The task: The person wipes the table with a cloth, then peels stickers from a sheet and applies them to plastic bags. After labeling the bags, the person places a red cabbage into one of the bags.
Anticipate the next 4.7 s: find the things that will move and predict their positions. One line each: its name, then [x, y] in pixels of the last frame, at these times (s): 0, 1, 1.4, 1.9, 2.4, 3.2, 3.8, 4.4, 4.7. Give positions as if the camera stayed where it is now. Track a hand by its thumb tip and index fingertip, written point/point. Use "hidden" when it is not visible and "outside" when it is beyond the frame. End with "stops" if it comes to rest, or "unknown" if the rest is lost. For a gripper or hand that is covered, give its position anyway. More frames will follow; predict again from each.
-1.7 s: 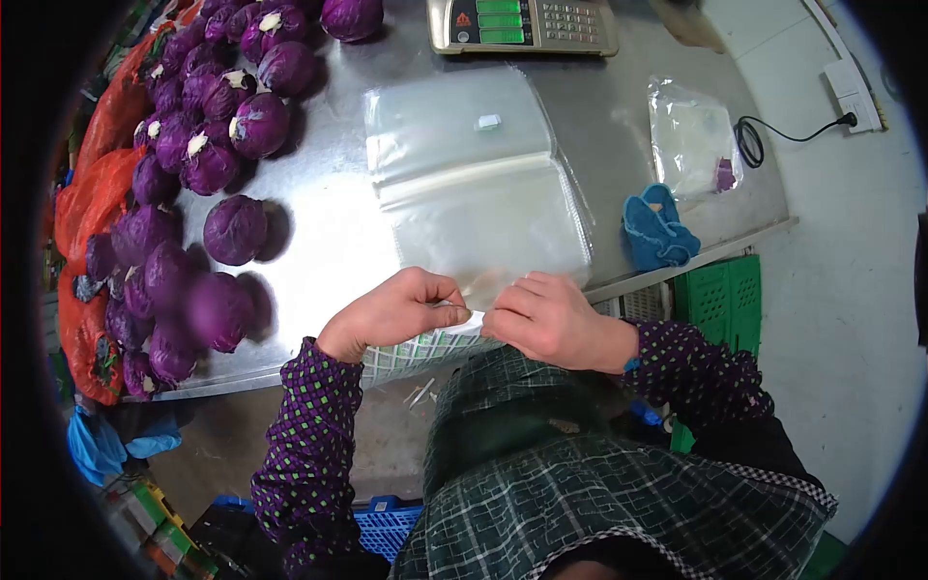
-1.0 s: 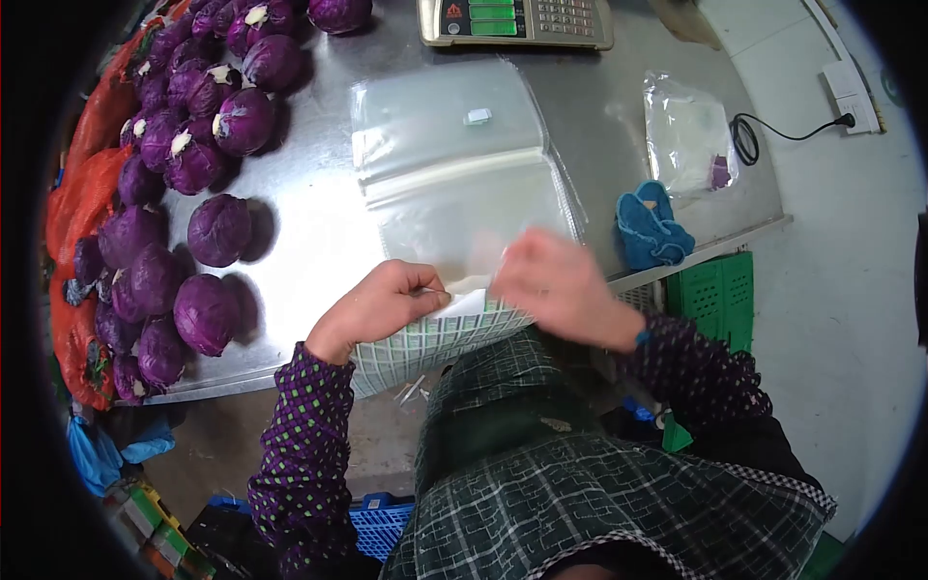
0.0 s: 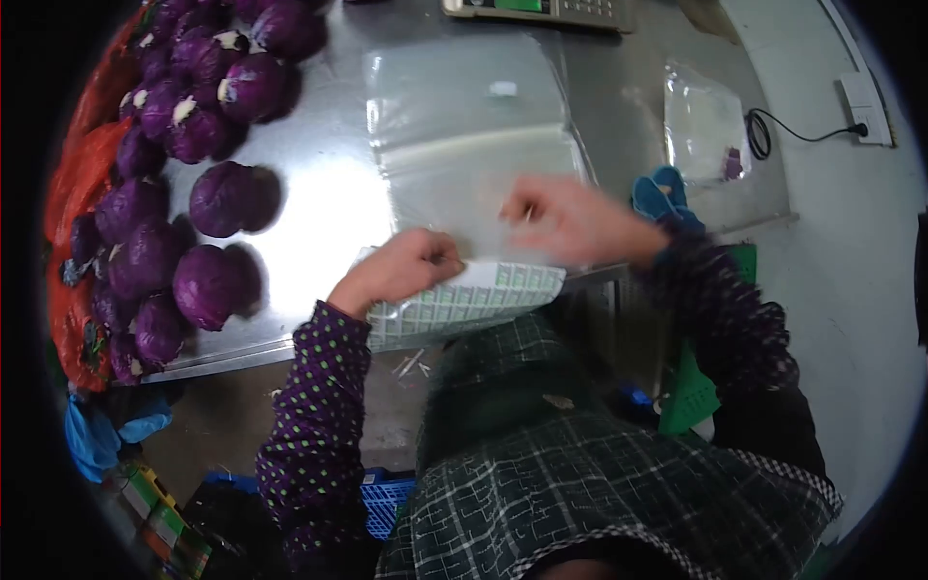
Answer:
sheet of green and white stickers: [461, 302] [436, 321] [425, 330] [439, 315] [431, 316] [458, 308] stops
large red cabbage: hidden hidden hidden hidden [287, 29] [287, 29] [373, 56] [298, 109] [298, 109]
left hand: [460, 270]/[449, 273] [460, 276]/[455, 277] [448, 284]/[445, 284] [453, 265]/[450, 268] [447, 265]/[443, 268] [469, 282]/[460, 284] [465, 275]/[453, 279] stops
right hand: [526, 216]/[533, 204] [505, 294]/[501, 278] [494, 299]/[489, 284] [520, 282]/[518, 274] [509, 270]/[499, 258] [553, 121]/[579, 103] [368, 76]/[369, 11] [539, 277]/[536, 258] [530, 287]/[518, 268]

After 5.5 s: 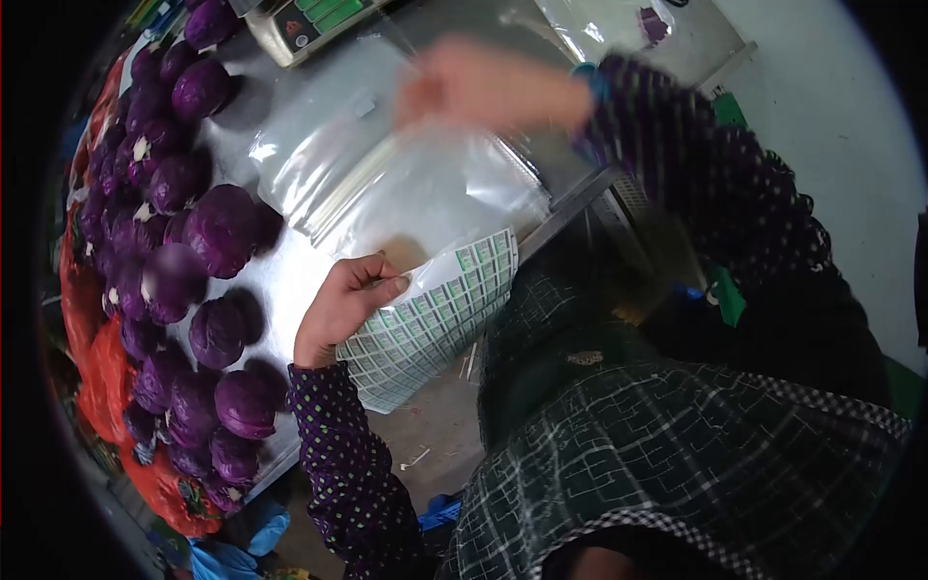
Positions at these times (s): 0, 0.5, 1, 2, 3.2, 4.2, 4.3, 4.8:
sheet of green and white stickers: [428, 319] [419, 328] [393, 344] [370, 362] [420, 331] [417, 319] [418, 319] [428, 314]
left hand: [404, 288]/[405, 291] [405, 284]/[407, 284] [410, 297]/[411, 297] [343, 317]/[340, 316] [413, 295]/[410, 296] stops
right hand: [438, 178]/[433, 167] [466, 276]/[452, 257] [476, 297]/[474, 277] [460, 137]/[461, 137] [410, 162]/[427, 156] [484, 270]/[476, 255] [485, 271]/[475, 257] [460, 199]/[457, 196]

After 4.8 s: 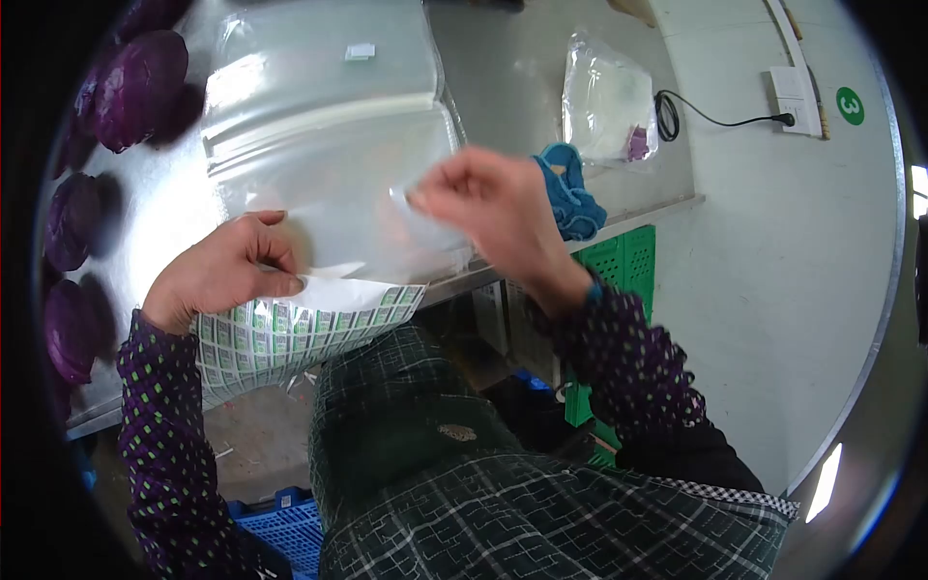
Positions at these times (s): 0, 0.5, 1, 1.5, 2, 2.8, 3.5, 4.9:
sheet of green and white stickers: [304, 331] [292, 328] [295, 320] [342, 356] [288, 316] [260, 335] [308, 340] [279, 383]
clear plastic bag: [341, 196] [341, 196] [341, 196] [317, 209] [313, 41] [313, 41] [313, 41] hidden
left hand: [294, 289]/[286, 291] [291, 283]/[281, 289] [291, 282]/[279, 287] [315, 357]/[310, 354] [289, 293]/[287, 297] [259, 299]/[258, 292] [305, 316]/[294, 315] [262, 365]/[241, 344]
right hand: [415, 216]/[413, 211] [407, 301]/[390, 283] [379, 185]/[388, 182] [365, 214]/[368, 203] outside [414, 302]/[394, 272] [397, 171]/[399, 166] [389, 295]/[362, 228]

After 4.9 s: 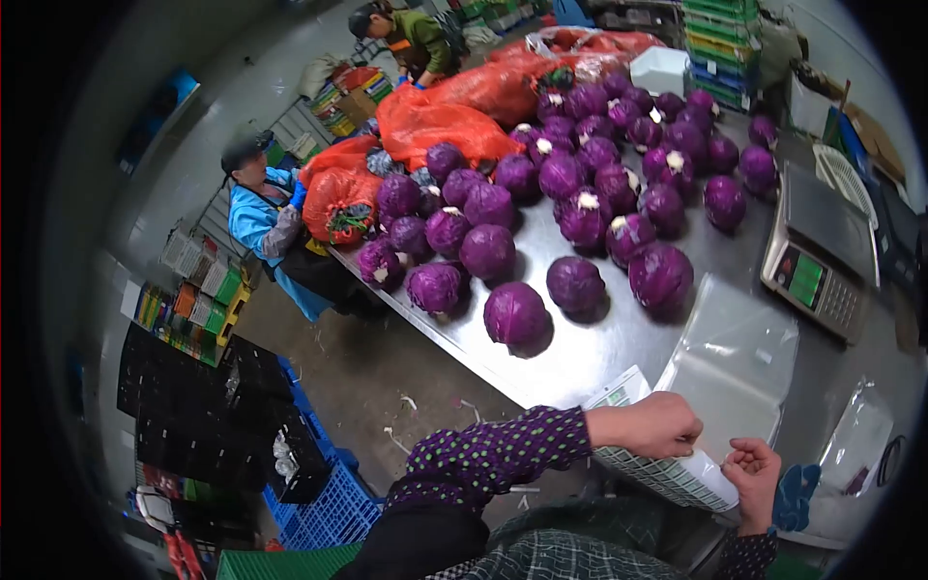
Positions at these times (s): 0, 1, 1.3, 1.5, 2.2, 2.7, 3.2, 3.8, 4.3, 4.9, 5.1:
sheet of green and white stickers: [660, 467] [651, 461] [652, 455] [648, 455] [631, 458] [621, 460] [628, 463] [632, 463] [625, 451] [644, 452] [646, 453]
left hand: [684, 452]/[679, 441] [597, 436]/[608, 425] [600, 436]/[612, 426] [599, 438]/[614, 425] [586, 444]/[595, 423] [579, 433]/[589, 413] [565, 421]/[567, 414] [571, 416]/[572, 412] [585, 415]/[585, 411] [607, 396]/[608, 392] [606, 396]/[607, 394]
right hand: [722, 471]/[733, 442] [749, 453]/[755, 438] [745, 464]/[746, 454] [741, 471]/[738, 465] [712, 500]/[717, 483] [699, 497]/[696, 501] [695, 497]/[694, 498] [684, 489]/[685, 482] [677, 479]/[682, 467] [704, 463]/[707, 454] [708, 463]/[712, 453]

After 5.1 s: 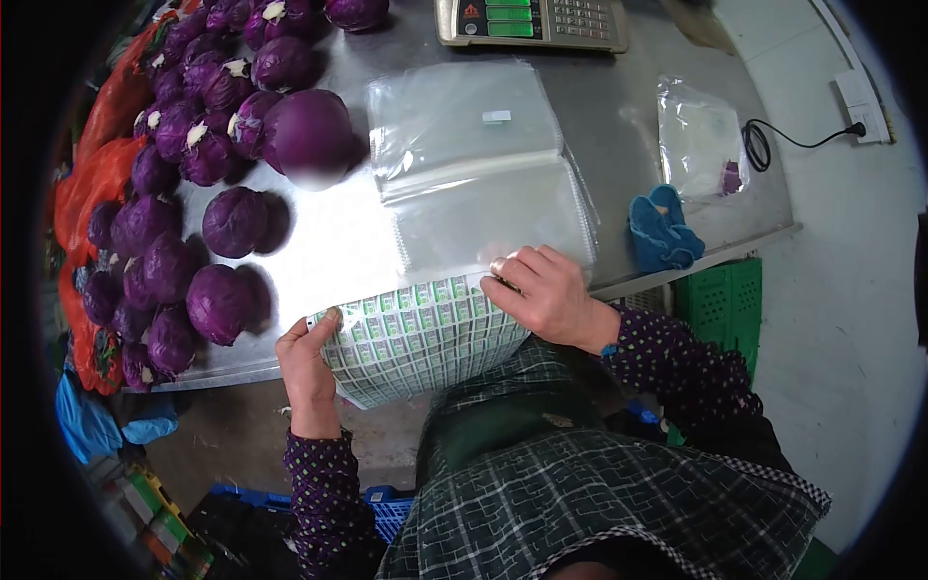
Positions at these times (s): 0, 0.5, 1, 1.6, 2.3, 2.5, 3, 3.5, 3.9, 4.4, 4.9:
sheet of green and white stickers: [420, 338] [417, 340] [425, 349] [469, 331] [495, 352] [507, 362] [480, 335] [480, 335] [498, 365] [476, 335] [497, 361]
clear plastic bag: [489, 217] [489, 217] [489, 217] [457, 125] [467, 121] [467, 121] hidden hidden hidden hidden hidden
clear plastic bag: hidden hidden hidden hidden [487, 237] [488, 237] [465, 120] [465, 120] [465, 120] hidden hidden
clear plastic bag: hidden hidden hidden hidden hidden hidden [486, 236] [486, 236] [481, 240] [462, 120] [462, 120]
left hand: [330, 313]/[332, 308] [334, 313]/[334, 308] [371, 321]/[371, 314] [447, 311]/[440, 302] [486, 347]/[487, 330] [491, 339]/[484, 328] [469, 317]/[463, 310] [469, 317]/[462, 310] [484, 356]/[485, 339] [467, 318]/[464, 309] [482, 347]/[482, 334]
right hand: [506, 292]/[498, 281] [500, 292]/[488, 281] [536, 201]/[536, 201] [382, 136]/[384, 114] [527, 251]/[541, 244] [525, 230]/[534, 224] [646, 230]/[657, 216] [533, 209]/[555, 192] [517, 243]/[523, 235] [519, 207]/[528, 184] [520, 245]/[521, 238]

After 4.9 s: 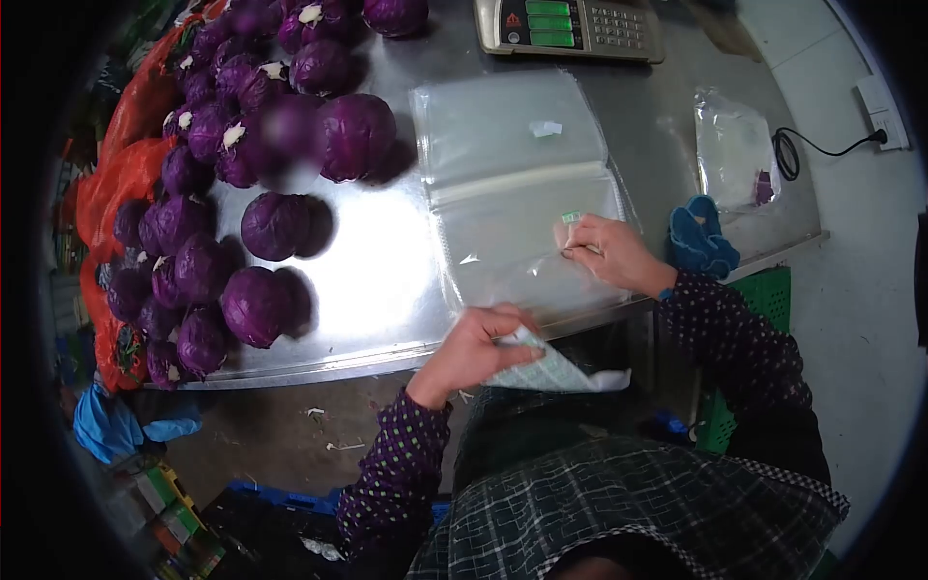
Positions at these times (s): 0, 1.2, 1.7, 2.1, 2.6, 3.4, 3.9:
sheet of green and white stickers: [548, 368] [515, 347] [515, 320] [500, 313] [507, 349] [486, 349] [501, 343]
left hand: [534, 355]/[534, 342] [513, 336]/[511, 327] [459, 302]/[458, 296] [402, 292]/[404, 285] [424, 324]/[420, 318] [452, 314]/[442, 333] [458, 298]/[459, 301]
right hand: [568, 254]/[570, 248] [584, 138]/[585, 138] [525, 168]/[519, 148] [592, 286]/[588, 269] [574, 330]/[569, 309] [539, 312]/[541, 304] [574, 279]/[576, 274]

